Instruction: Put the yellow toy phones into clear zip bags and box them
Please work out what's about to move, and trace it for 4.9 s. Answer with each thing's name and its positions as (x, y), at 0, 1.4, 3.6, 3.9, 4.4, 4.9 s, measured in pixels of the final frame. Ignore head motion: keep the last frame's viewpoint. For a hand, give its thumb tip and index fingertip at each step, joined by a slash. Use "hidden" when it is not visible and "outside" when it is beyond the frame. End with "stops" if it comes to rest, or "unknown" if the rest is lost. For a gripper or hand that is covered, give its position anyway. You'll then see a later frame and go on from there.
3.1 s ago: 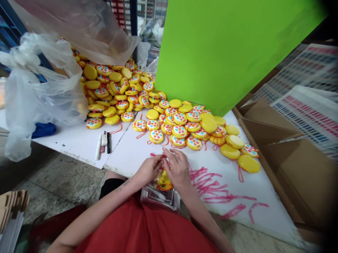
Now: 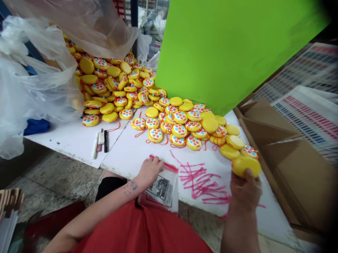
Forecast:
yellow toy phone: hidden (162, 174) (163, 181) stops
clear zip bag: (161, 185) (161, 186) (163, 180) stops
pink peel-off strip: hidden hidden (193, 163) (212, 167) hidden hidden
left hand: (161, 170)/(161, 166) (163, 169)/(162, 167) (155, 163)/(158, 164) (156, 163)/(156, 165) (154, 164)/(157, 163) (152, 165)/(154, 167)

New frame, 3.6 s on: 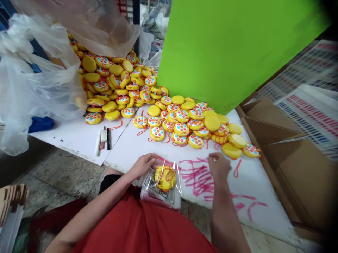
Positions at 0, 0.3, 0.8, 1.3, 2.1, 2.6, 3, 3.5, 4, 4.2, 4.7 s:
yellow toy phone: (165, 178) (165, 177) (165, 177) (166, 176) (279, 145) hidden hidden hidden hidden hidden hidden
yellow toy phone: (195, 141) (195, 141) (195, 141) (195, 141) (195, 141) (190, 146) (200, 148) (176, 155) (164, 171) (163, 171) (161, 181)
clear zip bag: (165, 177) (164, 176) (164, 175) (165, 176) (279, 145) hidden hidden hidden hidden hidden hidden
pink peel-off strip: (194, 161) (213, 164) hidden hidden hidden hidden hidden hidden hidden hidden hidden
left hand: (157, 160)/(160, 161) (158, 160)/(157, 162) (156, 161)/(158, 161) (154, 162)/(156, 164) (162, 171)/(162, 166) (164, 171)/(162, 168) (164, 169)/(165, 161) (164, 169)/(166, 164) (162, 166)/(162, 166) (163, 166)/(163, 165) (158, 160)/(156, 153)
right hand: (212, 157)/(211, 157) (230, 165)/(230, 159) (174, 161)/(172, 161) (182, 166)/(178, 164) (208, 144)/(212, 136) (185, 150)/(191, 144) (198, 149)/(203, 142) (181, 157)/(184, 152) (173, 160)/(169, 159) (177, 162)/(175, 158) (176, 160)/(177, 153)

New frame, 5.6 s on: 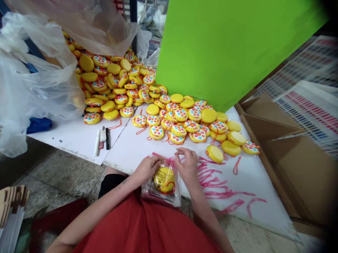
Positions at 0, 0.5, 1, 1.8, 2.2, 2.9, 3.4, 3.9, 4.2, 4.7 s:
yellow toy phone: (164, 179) (164, 179) (164, 178) (164, 178) (166, 175) (306, 141) hidden hidden hidden hidden
yellow toy phone: (214, 154) (214, 154) (214, 154) (214, 154) (214, 154) (214, 154) (204, 149) (184, 163) (173, 160) (165, 164)
clear zip bag: (164, 178) (163, 178) (163, 178) (164, 177) (165, 176) (306, 141) hidden hidden hidden hidden
left hand: (160, 162)/(165, 163) (157, 159)/(157, 162) (157, 159)/(157, 162) (157, 161)/(159, 160) (151, 162)/(154, 164) (161, 167)/(161, 164) (164, 168)/(163, 166) (164, 168)/(165, 159) (163, 168)/(165, 166) (164, 165)/(162, 164)
right hand: (180, 156)/(179, 151) (232, 171)/(236, 164) (239, 172)/(246, 166) (179, 164)/(177, 162) (183, 163)/(181, 163) (241, 153)/(252, 149) (201, 152)/(214, 143) (189, 164)/(187, 152) (172, 154)/(169, 146) (178, 154)/(175, 154)

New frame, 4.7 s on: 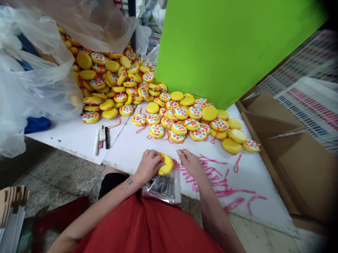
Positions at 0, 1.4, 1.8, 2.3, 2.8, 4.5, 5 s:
yellow toy phone: (165, 164) (164, 174) (164, 178) (164, 175) (163, 174) (211, 141) hidden
clear zip bag: (163, 181) (163, 174) (163, 176) (164, 175) (163, 174) (214, 141) hidden
pink peel-off strip: hidden hidden hidden (181, 153) (213, 161) hidden hidden
left hand: (164, 164)/(162, 162) (158, 156)/(156, 160) (159, 158)/(162, 158) (157, 157)/(160, 155) (156, 156)/(158, 156) (160, 166)/(159, 165) (162, 165)/(162, 161)
right hand: (178, 153)/(175, 152) (170, 156)/(165, 148) (163, 155)/(159, 144) (190, 151)/(188, 147) (223, 163)/(226, 163) (233, 150)/(244, 143) (176, 132)/(181, 121)

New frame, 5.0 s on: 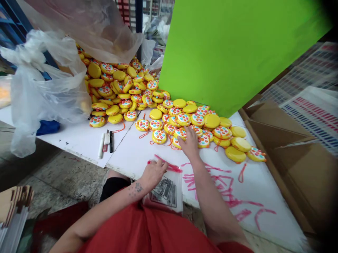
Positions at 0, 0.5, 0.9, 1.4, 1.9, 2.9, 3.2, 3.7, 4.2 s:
yellow toy phone: (181, 134) (185, 135) (187, 159) (175, 158) (168, 170) (166, 182) stops
clear zip bag: (165, 189) (165, 189) (165, 189) (165, 190) (166, 187) (166, 179) (165, 182) stops
left hand: (164, 171)/(164, 167) (165, 172)/(165, 167) (167, 171)/(165, 169) (167, 173)/(168, 173) (169, 170)/(168, 169) (162, 163)/(161, 166) (163, 164)/(167, 161) (165, 165)/(170, 162) (160, 163)/(164, 163)
right hand: (179, 138)/(183, 128) (186, 138)/(191, 131) (189, 161)/(195, 148) (181, 158)/(183, 154) (182, 161)/(179, 158) (177, 161)/(176, 155) (163, 161)/(165, 159) (165, 160)/(166, 161) (183, 157)/(184, 159)

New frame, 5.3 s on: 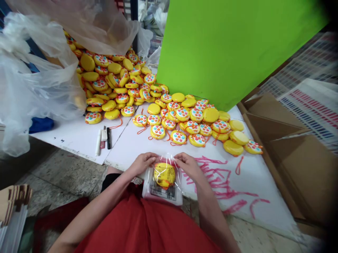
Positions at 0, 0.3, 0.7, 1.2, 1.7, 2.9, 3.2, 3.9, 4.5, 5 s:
yellow toy phone: (164, 174) (165, 173) (164, 173) (286, 130) hidden hidden hidden hidden hidden hidden
yellow toy phone: (178, 138) (178, 138) (178, 138) (178, 138) (175, 139) (174, 155) (166, 167) (165, 173) (164, 180) (164, 181)
clear zip bag: (164, 174) (165, 175) (164, 174) (286, 130) hidden hidden hidden hidden hidden hidden
left hand: (157, 158)/(159, 158) (154, 159)/(158, 159) (153, 157)/(152, 165) (162, 168)/(162, 163) (163, 167)/(162, 165) (163, 167)/(165, 166) (164, 166)/(164, 165) (166, 168)/(165, 167) (160, 160)/(158, 162) (162, 164)/(166, 164)
right hand: (175, 159)/(174, 159) (181, 162)/(181, 160) (177, 157)/(176, 153) (221, 142)/(226, 135) (172, 143)/(175, 133) (178, 157)/(178, 145) (165, 155)/(159, 152) (175, 160)/(173, 151) (180, 155)/(179, 146) (164, 156)/(158, 147)

